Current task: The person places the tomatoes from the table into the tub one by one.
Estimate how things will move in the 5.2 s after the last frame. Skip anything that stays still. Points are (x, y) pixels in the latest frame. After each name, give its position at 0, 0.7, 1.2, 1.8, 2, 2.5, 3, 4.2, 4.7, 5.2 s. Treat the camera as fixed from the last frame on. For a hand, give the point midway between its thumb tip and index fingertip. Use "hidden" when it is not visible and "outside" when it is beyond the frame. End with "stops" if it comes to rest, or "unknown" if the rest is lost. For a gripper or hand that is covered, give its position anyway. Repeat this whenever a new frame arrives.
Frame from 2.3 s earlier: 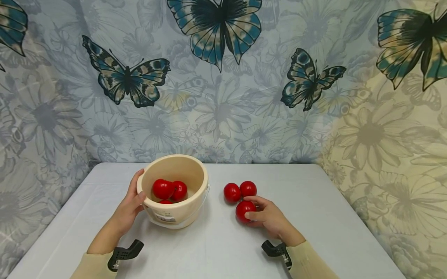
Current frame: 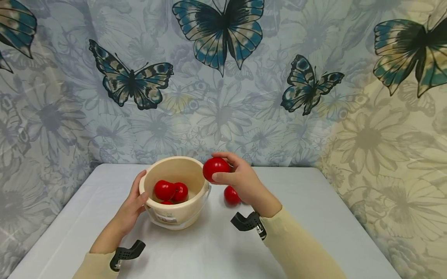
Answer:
red tomato: (216, 170) (200, 163) (199, 163) (188, 179) (187, 200) hidden hidden hidden hidden hidden
right hand: (218, 165) (200, 158) (198, 159) (200, 159) (200, 159) (208, 160) (242, 164) (268, 191) (267, 192) (263, 192)

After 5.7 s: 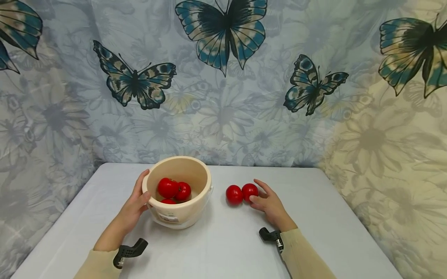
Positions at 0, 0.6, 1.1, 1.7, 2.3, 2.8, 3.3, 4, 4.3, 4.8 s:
red tomato: (250, 192) (251, 192) (254, 191) (250, 177) (219, 175) (202, 178) (203, 178) (196, 189) stops
right hand: (258, 189) (256, 190) (261, 187) (258, 171) (225, 173) (205, 177) (206, 176) (207, 179) (207, 180) (234, 163)

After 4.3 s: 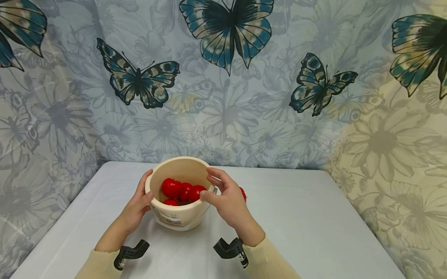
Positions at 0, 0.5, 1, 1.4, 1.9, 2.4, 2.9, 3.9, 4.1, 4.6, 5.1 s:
red tomato: (243, 195) (243, 195) (243, 195) (238, 197) (241, 197) (247, 189) (249, 179) (215, 159) (211, 162) (202, 167) (202, 169)
cream plastic tub: (181, 194) (181, 194) (181, 194) (181, 194) (181, 194) (181, 194) (181, 194) (189, 192) stops
right hand: (209, 181) (237, 164) (243, 180) (239, 195) (242, 194) (249, 184) (250, 173) (216, 157) (212, 158) (202, 164) (202, 167)

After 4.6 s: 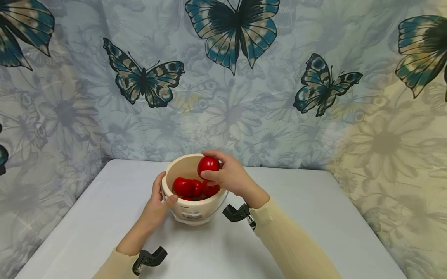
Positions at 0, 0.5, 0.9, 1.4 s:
red tomato: (208, 168) (208, 169) (196, 190) (196, 190)
right hand: (206, 164) (206, 167) (210, 163) (219, 160)

